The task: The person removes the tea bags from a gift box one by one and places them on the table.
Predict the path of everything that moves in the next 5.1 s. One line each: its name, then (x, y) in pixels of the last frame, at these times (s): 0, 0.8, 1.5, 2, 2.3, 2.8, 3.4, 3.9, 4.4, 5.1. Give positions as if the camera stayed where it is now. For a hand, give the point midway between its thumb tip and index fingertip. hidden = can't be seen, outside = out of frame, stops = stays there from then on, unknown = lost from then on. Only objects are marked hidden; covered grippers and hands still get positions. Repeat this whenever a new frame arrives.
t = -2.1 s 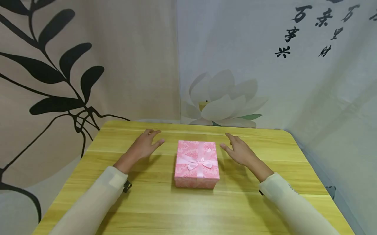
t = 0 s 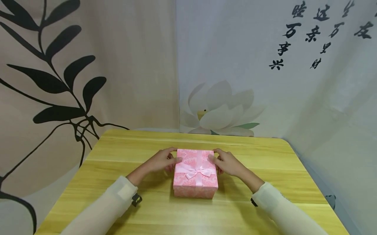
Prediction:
pink gift box lid with bow: (196, 170) (196, 169) (196, 168) (196, 167) (195, 167) (195, 167) (195, 165) (193, 160) (189, 158) (184, 154)
left hand: (177, 153) (177, 154) (178, 153) (177, 152) (177, 152) (176, 152) (176, 150) (174, 145) (170, 146) (166, 145)
right hand: (206, 154) (205, 155) (206, 155) (206, 153) (206, 153) (207, 152) (208, 150) (207, 146) (204, 146) (203, 146)

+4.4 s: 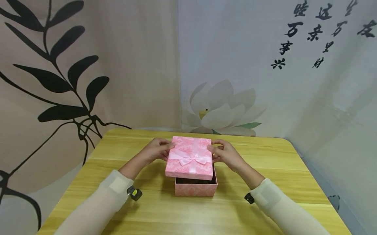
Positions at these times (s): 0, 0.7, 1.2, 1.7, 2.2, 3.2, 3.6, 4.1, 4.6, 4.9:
pink gift box lid with bow: (190, 157) (185, 153) (179, 149) (164, 140) (152, 139) (150, 145) (149, 147) (145, 150) (142, 154) (141, 158)
left hand: (172, 145) (168, 144) (161, 140) (146, 133) (134, 132) (134, 137) (133, 138) (130, 142) (126, 145) (125, 148)
right hand: (205, 145) (204, 145) (206, 144) (207, 145) (207, 146) (177, 148) (172, 151) (166, 153) (161, 152) (157, 151)

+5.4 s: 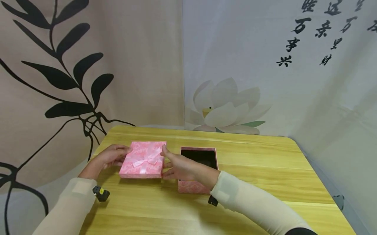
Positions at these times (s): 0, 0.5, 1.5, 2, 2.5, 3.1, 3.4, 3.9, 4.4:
pink gift box lid with bow: (144, 159) (150, 162) (150, 165) (152, 166) (156, 171) stops
left hand: (129, 149) (131, 153) (125, 149) (125, 148) (126, 143) (134, 138) (143, 137) (157, 138) (168, 140)
right hand: (157, 150) (157, 153) (153, 156) (153, 156) (157, 155) (160, 154) (166, 151) (180, 149) (189, 147)

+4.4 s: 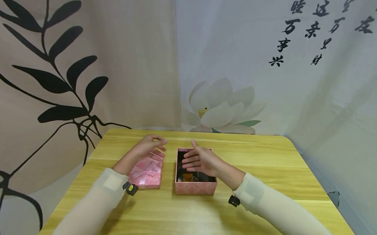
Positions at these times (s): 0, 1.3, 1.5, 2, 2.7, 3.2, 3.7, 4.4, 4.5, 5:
tea bag with orange label: (188, 177) (188, 177) (188, 177) (188, 177) (188, 177) (187, 176) (187, 172) (194, 163) (197, 162) (204, 159)
left hand: (163, 141) (176, 152) stops
right hand: (184, 149) (192, 148) (190, 149) (186, 153) (184, 159) (183, 170) (185, 164) (193, 153) (195, 153) (201, 151)

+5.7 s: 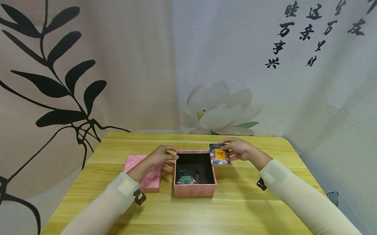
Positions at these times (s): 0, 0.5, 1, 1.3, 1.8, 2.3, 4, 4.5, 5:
tea bag with orange label: (220, 154) (227, 156) (229, 161) stops
right hand: (216, 146) (222, 148) (225, 154) (226, 156) (226, 158) (228, 154) (220, 148) (213, 145) (207, 145)

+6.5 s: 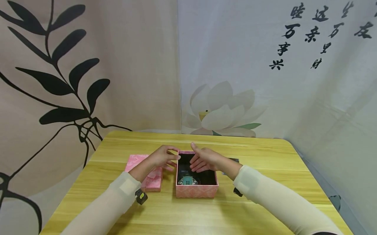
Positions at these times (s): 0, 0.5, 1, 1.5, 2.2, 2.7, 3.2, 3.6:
tea bag with teal label: (188, 180) (188, 180) (188, 180) (188, 179) (188, 178) (189, 175) (190, 173) (195, 169)
right hand: (187, 153) (184, 156) (183, 164) (182, 175) (182, 172) (184, 168) (186, 164) (191, 160)

